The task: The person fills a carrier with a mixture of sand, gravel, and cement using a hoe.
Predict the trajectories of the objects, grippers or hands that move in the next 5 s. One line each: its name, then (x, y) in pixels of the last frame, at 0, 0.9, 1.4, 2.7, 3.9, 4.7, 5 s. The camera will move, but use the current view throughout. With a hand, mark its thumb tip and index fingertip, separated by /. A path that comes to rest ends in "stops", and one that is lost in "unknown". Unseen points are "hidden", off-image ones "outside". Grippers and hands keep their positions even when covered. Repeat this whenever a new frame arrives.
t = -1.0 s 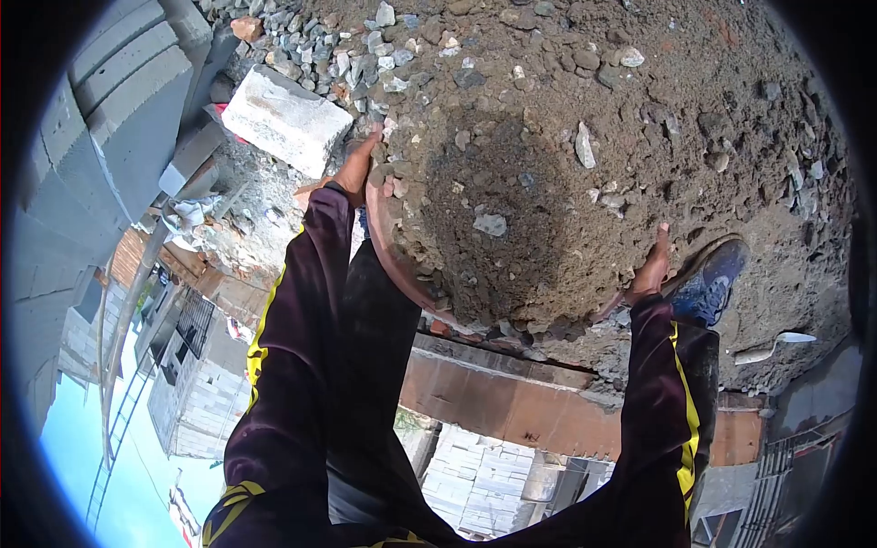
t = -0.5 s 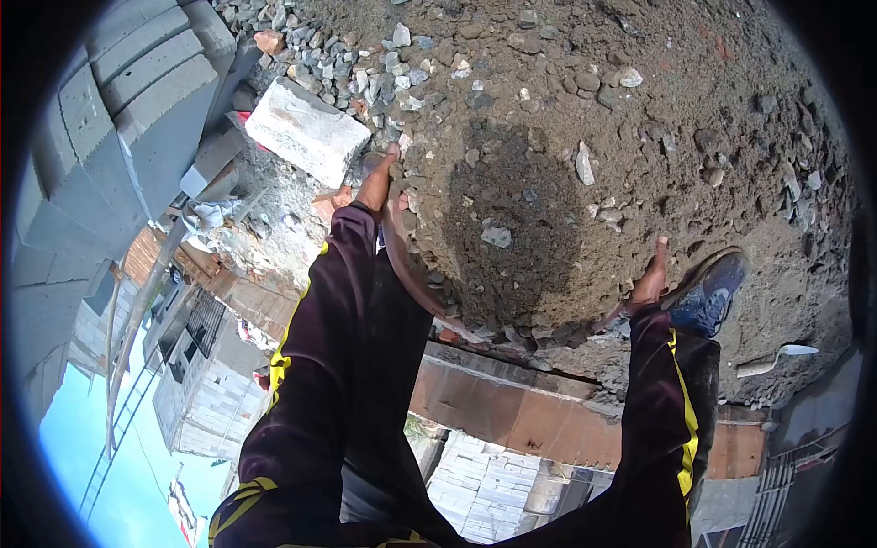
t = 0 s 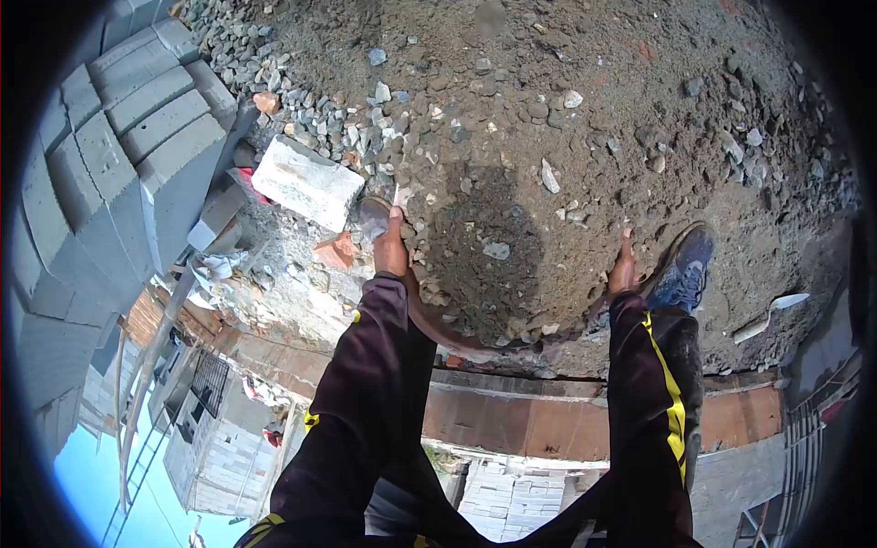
reddish plastic scoop carrier: (507, 253) (558, 480) hidden hidden hidden hidden hidden
left hand: (401, 214)/(404, 234) (361, 525)/(387, 463) unknown
right hand: (623, 231)/(617, 241) (672, 470)/(638, 445) unknown

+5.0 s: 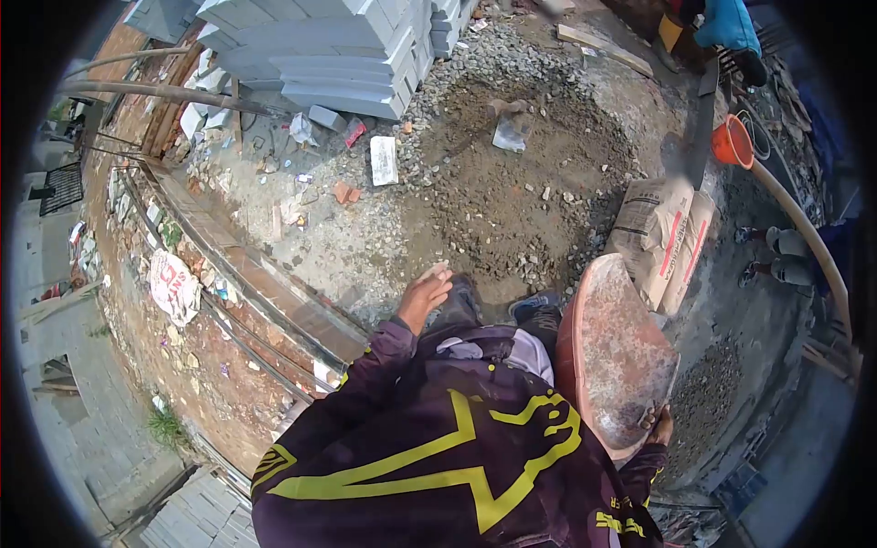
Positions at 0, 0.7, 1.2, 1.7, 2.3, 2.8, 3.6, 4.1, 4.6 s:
reddish plastic scoop carrier: (619, 359) (642, 276) (656, 177) (622, 157) (494, 158) (436, 246) (440, 228) (449, 204) (443, 261)
left hand: (440, 279)/(444, 271) (398, 214)/(406, 219) (366, 282)/(378, 281) (482, 226)/(477, 243) (422, 132)/(430, 140) (398, 218)/(395, 228) (405, 209)/(406, 221) (411, 190)/(413, 200) (405, 239)/(408, 250)
right hand: (669, 404)/(657, 404) (723, 310)/(709, 313) (713, 172)/(707, 175) (671, 126)/(668, 131) (574, 150)/(566, 158) (487, 263)/(482, 272) (491, 235)/(486, 243) (495, 201)/(492, 211) (494, 268)/(489, 278)

